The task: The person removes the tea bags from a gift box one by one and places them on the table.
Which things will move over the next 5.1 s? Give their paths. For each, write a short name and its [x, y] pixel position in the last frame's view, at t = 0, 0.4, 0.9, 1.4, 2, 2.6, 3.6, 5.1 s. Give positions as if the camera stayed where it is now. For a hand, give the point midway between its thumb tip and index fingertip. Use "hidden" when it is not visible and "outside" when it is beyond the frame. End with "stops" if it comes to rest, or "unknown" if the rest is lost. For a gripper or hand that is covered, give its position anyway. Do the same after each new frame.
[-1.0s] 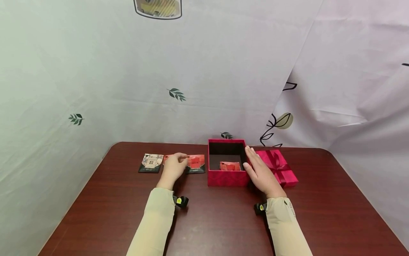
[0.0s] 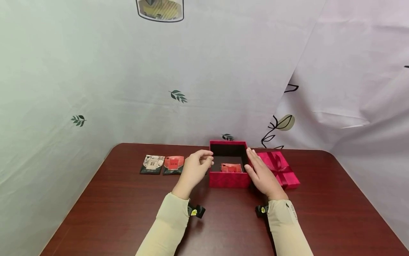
red tea bag: [231, 169] [231, 169] [231, 169] [231, 169] [237, 169] [237, 168] [238, 163] [213, 150]
left hand: [211, 157] [219, 152] [227, 155] [229, 163] [229, 165] [229, 165] [229, 164] [199, 148]

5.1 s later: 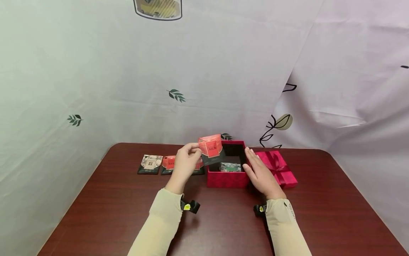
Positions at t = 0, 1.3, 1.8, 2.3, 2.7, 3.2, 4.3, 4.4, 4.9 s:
red tea bag: [212, 150] [158, 160] [146, 168] [142, 180] [142, 185] stops
left hand: [198, 148] [143, 157] [129, 165] [127, 177] [128, 182] [126, 186] [134, 169] [138, 167] [170, 163]

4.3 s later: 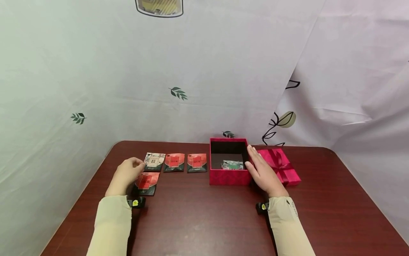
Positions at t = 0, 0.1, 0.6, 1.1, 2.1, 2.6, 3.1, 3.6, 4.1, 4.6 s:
green tea bag: [233, 166] [233, 166] [233, 166] [233, 166] [233, 166] [233, 166] [239, 166] [238, 164] [239, 161] [239, 155]
left hand: [137, 167] [141, 165] [172, 161] [204, 158] [228, 161] [228, 167] [230, 166] [229, 167] [229, 162] [229, 152]

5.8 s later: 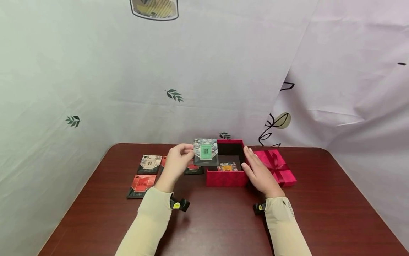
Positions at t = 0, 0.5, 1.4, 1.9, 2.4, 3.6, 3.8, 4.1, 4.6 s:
green tea bag: [206, 152] [189, 162] [171, 176] [169, 185] [165, 189] stops
left hand: [191, 151] [175, 160] [157, 174] [154, 183] [150, 188] [166, 171] [175, 170] [185, 167] [208, 155]

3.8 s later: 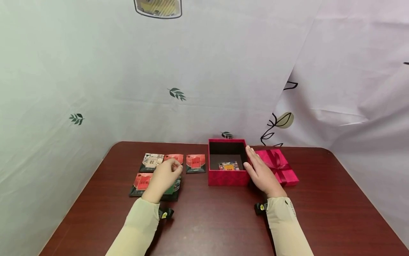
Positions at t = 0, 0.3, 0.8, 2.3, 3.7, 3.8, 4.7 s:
orange-label tea bag: [229, 166] [229, 166] [229, 166] [229, 166] [235, 162] [236, 161] [231, 146]
left hand: [177, 169] [188, 165] [210, 154] [228, 165] [229, 161] [230, 160] [221, 145]

